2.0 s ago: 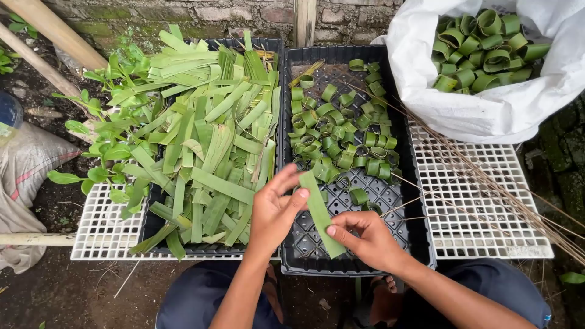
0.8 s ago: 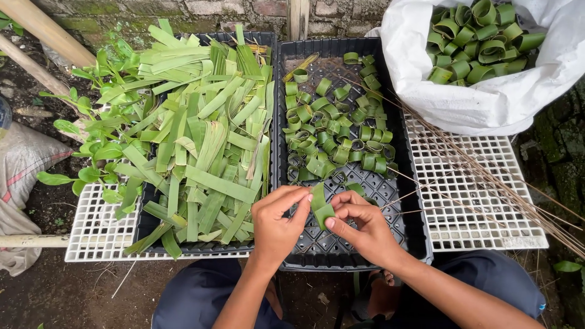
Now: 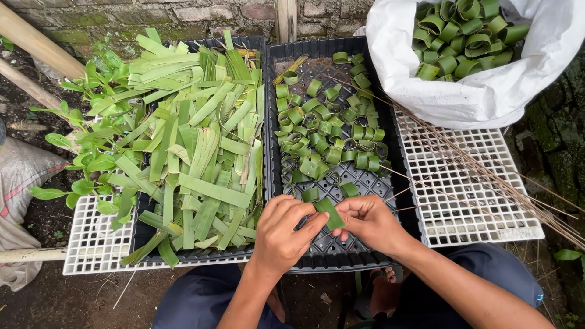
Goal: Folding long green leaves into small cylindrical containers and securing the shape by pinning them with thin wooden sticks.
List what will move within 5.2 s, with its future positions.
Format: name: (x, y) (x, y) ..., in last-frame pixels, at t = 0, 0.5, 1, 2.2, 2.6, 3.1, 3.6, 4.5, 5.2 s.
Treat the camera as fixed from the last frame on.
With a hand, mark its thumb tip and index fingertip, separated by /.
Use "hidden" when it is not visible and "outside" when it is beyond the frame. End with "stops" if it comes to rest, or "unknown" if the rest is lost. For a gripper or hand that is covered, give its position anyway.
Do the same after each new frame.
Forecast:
green leaf strip: (329, 214) (331, 216) (333, 210) (331, 204) (331, 205) (329, 203) (320, 201) (283, 192) (326, 205)
thin wooden stick: (426, 205) (426, 205) (426, 205) (426, 205) (426, 205) (426, 205) (426, 205) (412, 207) (431, 225)
left hand: (319, 214)/(325, 214) (320, 218)/(330, 219) (328, 218)/(328, 222) (329, 213)/(331, 216) (331, 214)/(331, 219) (330, 211)/(330, 202) (325, 208)/(327, 201) (285, 196)/(291, 188) (329, 215)/(333, 219)
right hand: (332, 218)/(328, 225) (334, 224)/(330, 234) (337, 221)/(332, 227) (334, 221)/(332, 221) (337, 218)/(333, 215) (333, 215)/(335, 216) (326, 215)/(325, 214) (318, 235)/(321, 241) (346, 217)/(342, 213)

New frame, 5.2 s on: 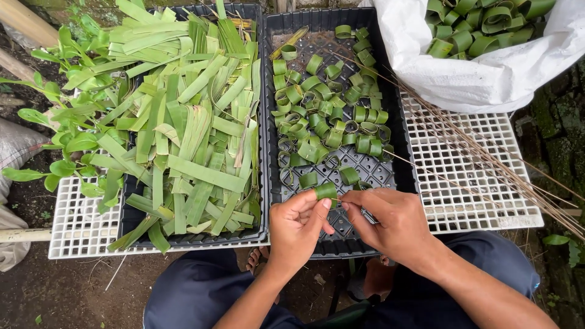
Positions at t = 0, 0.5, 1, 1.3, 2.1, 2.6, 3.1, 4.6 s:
green leaf strip: (326, 192) (327, 198) (327, 198) (326, 194) (334, 193) (336, 196) (335, 203) (337, 201)
thin wooden stick: (437, 214) (433, 224) (429, 223) (431, 221) (438, 191) (436, 190) (435, 188) hidden
left hand: (329, 202)/(333, 207) (327, 205)/(330, 201) (324, 202)/(328, 202) (324, 204)/(329, 205) (333, 207)/(331, 197) stops
right hand: (348, 204)/(344, 201) (346, 209)/(344, 206) (339, 206)/(339, 208) (337, 203)/(337, 202) (339, 203)/(344, 204) (340, 207)/(343, 207) (340, 214)/(343, 215) (345, 210)/(344, 207)

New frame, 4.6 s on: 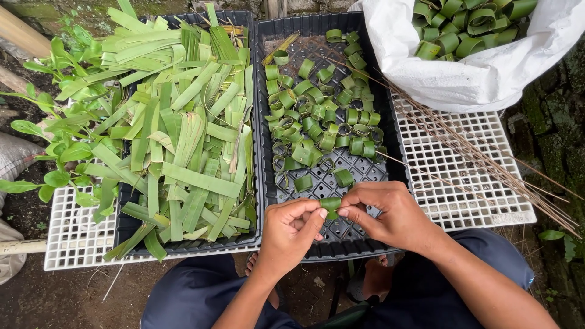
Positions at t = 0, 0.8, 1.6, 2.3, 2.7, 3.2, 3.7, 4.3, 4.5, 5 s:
green leaf strip: (201, 180) (201, 180) (201, 180) (201, 180) (201, 180) (201, 180) (201, 180) (196, 177) (261, 182) (301, 206)
left hand: (325, 213)/(328, 215) (329, 210)/(329, 213) (327, 204)/(331, 203) (313, 194)/(316, 193) (325, 184)/(327, 167) (315, 192)/(320, 200) (167, 186)/(169, 179) (207, 183)/(213, 179) (261, 187)/(260, 190) (293, 193)/(292, 205)
right hand: (338, 212)/(337, 209) (338, 208)/(338, 204) (339, 197)/(335, 204) (364, 170)/(362, 173) (353, 181)/(347, 185) (345, 189)/(343, 192) (318, 210)/(320, 213) (323, 218)/(316, 209) (321, 213)/(312, 200) (322, 235)/(313, 232)

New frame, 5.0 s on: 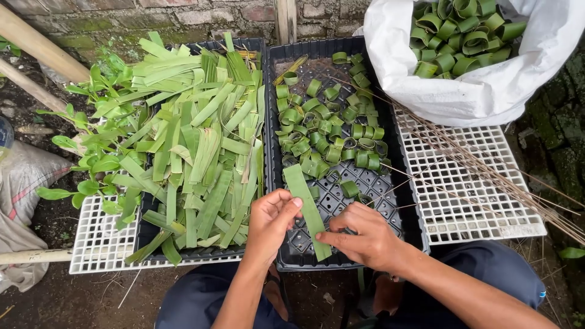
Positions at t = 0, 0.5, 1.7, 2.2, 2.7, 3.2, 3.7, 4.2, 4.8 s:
green leaf strip: (307, 212) (320, 228) hidden hidden hidden hidden hidden hidden hidden
green leaf strip: hidden hidden hidden hidden hidden (202, 186) (310, 215) (302, 210) (308, 213)
left hand: (300, 201)/(299, 212) (297, 200)/(296, 205) (213, 207)/(203, 201) (213, 206)/(208, 205) (206, 202)/(200, 193) (201, 203)/(196, 194) (297, 199)/(307, 200) (298, 201)/(296, 198) (305, 208)/(304, 199)
right hand: (327, 239)/(317, 236) (327, 238)/(321, 238) (320, 248)/(312, 243) (321, 249)/(315, 244) (321, 250)/(316, 246) (319, 249)/(315, 245) (314, 238)/(320, 249) (324, 230)/(313, 210) (326, 237)/(315, 235)

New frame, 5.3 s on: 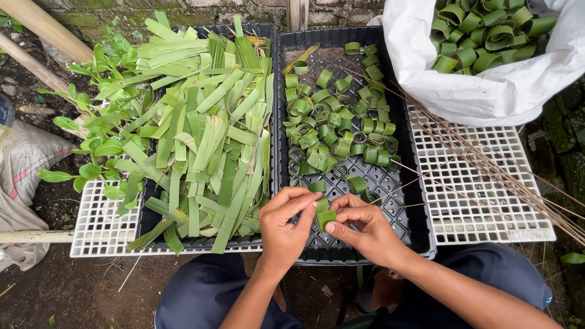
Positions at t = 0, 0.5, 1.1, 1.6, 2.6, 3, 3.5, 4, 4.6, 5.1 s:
green leaf strip: (324, 216) (339, 219) (343, 222) (345, 216) stops
left hand: (314, 200)/(320, 192) (325, 211)/(339, 214) (327, 215)/(341, 217) (330, 217)/(332, 209) (335, 214)/(339, 215) stops
right hand: (327, 228)/(326, 231) (335, 221)/(331, 230) (347, 218)/(343, 237) (346, 219)/(348, 231) (343, 220)/(342, 231) (346, 223)/(335, 222) (346, 224)/(334, 219) (346, 223)/(336, 220) (345, 222)/(333, 209) (344, 223)/(334, 216)

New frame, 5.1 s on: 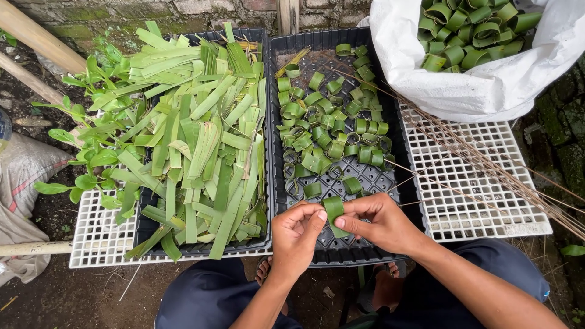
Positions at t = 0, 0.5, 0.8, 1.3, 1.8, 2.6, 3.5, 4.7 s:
green leaf strip: (335, 216) (335, 216) (335, 214) (333, 208) (331, 207) (330, 206) (293, 190) (323, 203)
thin wooden stick: (426, 201) (426, 201) (426, 201) (426, 201) (426, 201) (426, 201) (395, 179) (440, 227)
left hand: (324, 212)/(329, 214) (325, 212)/(329, 214) (329, 216)/(331, 216) (330, 215)/(330, 220) (331, 215)/(331, 220) (332, 213)/(335, 208) (295, 194)/(299, 188) (327, 211)/(332, 202)
right hand: (336, 224)/(326, 218) (335, 223)/(328, 222) (336, 223)/(325, 215) (336, 218)/(333, 217) (334, 219)/(334, 220) (335, 217)/(333, 215) (306, 239)/(313, 240) (339, 214)/(339, 209)

